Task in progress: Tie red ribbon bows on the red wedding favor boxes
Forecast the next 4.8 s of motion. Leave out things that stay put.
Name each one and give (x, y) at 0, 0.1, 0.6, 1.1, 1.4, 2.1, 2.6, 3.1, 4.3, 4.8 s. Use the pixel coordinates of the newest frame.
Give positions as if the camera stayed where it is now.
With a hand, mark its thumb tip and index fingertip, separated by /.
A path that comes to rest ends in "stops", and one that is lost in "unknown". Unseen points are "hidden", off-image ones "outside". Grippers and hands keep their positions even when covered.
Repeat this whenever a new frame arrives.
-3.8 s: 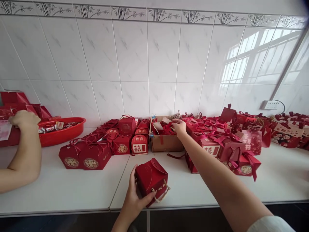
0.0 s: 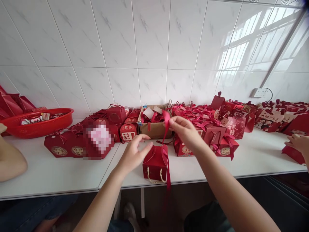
red satin ribbon: (165, 151) (166, 148) (163, 161) (163, 164) (162, 167) (163, 153) (165, 154) (165, 155) (159, 151) (158, 151)
left hand: (152, 142)/(151, 139) (154, 152)/(151, 149) (140, 147)/(137, 145) (141, 148)/(137, 147) (142, 144)/(141, 149) (119, 159)/(116, 162) (151, 146)/(147, 154) (153, 153)/(147, 158) (129, 144)/(128, 149) (122, 128)/(121, 137)
right hand: (170, 121)/(169, 125) (181, 109)/(179, 114) (151, 144)/(153, 149) (149, 149)/(151, 154) (149, 149)/(149, 153) (172, 161)/(172, 157) (169, 156)/(171, 168) (172, 154)/(178, 161) (193, 149)/(189, 146) (195, 128)/(194, 131)

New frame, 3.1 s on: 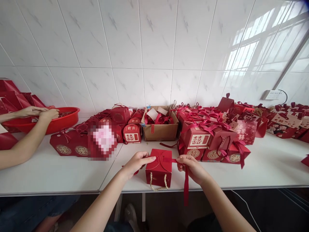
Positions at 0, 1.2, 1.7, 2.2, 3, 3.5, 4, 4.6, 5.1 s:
red satin ribbon: (169, 160) (163, 155) (162, 156) (167, 153) (165, 149) (166, 144) (167, 141) (159, 124) (158, 126)
left hand: (156, 157)/(151, 161) (132, 146)/(131, 151) (125, 130)/(124, 139) (142, 115)/(138, 121) (163, 107)/(161, 108) (168, 112)/(160, 112) (162, 120)/(160, 126) (152, 129)/(154, 124) (138, 123)/(137, 118)
right hand: (177, 159)/(183, 167) (201, 156)/(195, 152) (204, 133)/(203, 136) (184, 118)/(189, 127) (170, 106)/(173, 113) (164, 109)/(166, 115) (164, 107)/(162, 117) (164, 125)/(171, 132) (181, 120)/(184, 131)

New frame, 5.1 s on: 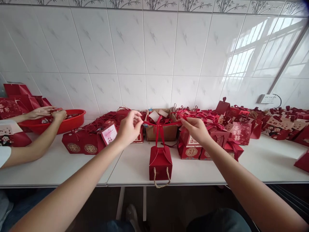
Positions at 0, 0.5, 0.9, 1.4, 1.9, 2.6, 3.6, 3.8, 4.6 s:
red satin ribbon: (160, 126) (159, 153) (160, 154) (161, 157) (161, 157) (160, 156) (166, 149) (166, 151) (158, 148)
left hand: (143, 122)/(142, 118) (123, 157)/(125, 152) (157, 155)/(151, 158) (159, 154)/(156, 159) (162, 161)/(158, 158) (157, 153)/(153, 159) (169, 140)/(167, 141) (167, 140)/(166, 141) (156, 148)/(156, 151)
right hand: (179, 120)/(182, 130) (203, 162)/(202, 163) (166, 153)/(172, 160) (169, 152)/(177, 162) (166, 158)/(176, 161) (170, 153)/(177, 162) (168, 145)/(168, 144) (164, 146)/(165, 148) (161, 152)/(161, 153)

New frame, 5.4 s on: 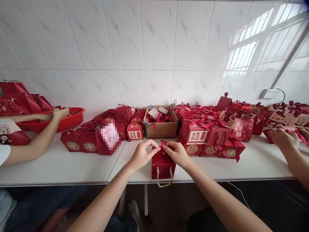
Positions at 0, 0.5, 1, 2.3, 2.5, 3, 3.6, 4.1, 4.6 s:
red satin ribbon: (163, 146) (163, 148) (160, 150) (163, 152) (164, 153) (163, 153) (162, 154) (165, 152) (164, 152)
left hand: (159, 148)/(158, 150) (160, 151)/(159, 152) (157, 151)/(159, 153) (159, 151)/(161, 153) (159, 151)/(161, 153) (161, 151)/(163, 152) (159, 150)/(160, 150) (164, 151)/(159, 151) (168, 151)/(157, 152)
right hand: (162, 146)/(163, 152) (162, 147)/(166, 144) (163, 152)/(160, 149) (169, 151)/(167, 151) (175, 152)/(173, 152) (166, 149)/(162, 152) (175, 154)/(160, 159) (171, 148)/(162, 151) (172, 150)/(169, 150)

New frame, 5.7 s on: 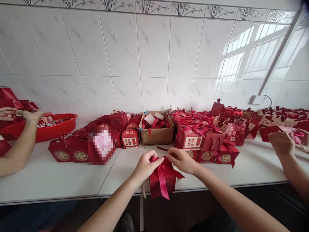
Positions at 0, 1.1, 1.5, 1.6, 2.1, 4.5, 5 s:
red satin ribbon: (161, 162) (163, 163) (165, 164) (167, 165) (166, 165) hidden hidden
left hand: (164, 157)/(153, 161) (163, 162)/(152, 165) (166, 163)/(154, 165) (167, 164)/(155, 166) (169, 166)/(161, 167) unknown
right hand: (166, 155)/(171, 161) (171, 153)/(173, 158) (173, 153)/(176, 157) (175, 153)/(178, 157) (177, 155)/(181, 159) (230, 145)/(235, 138) (219, 126)/(223, 122)

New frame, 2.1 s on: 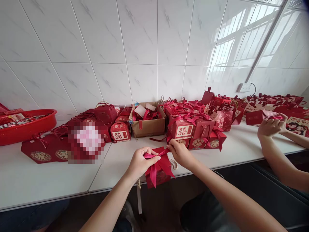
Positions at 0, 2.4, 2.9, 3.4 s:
right hand: (168, 145)/(172, 149) (218, 131)/(222, 125) (208, 114)/(212, 110) (228, 123)/(244, 114)

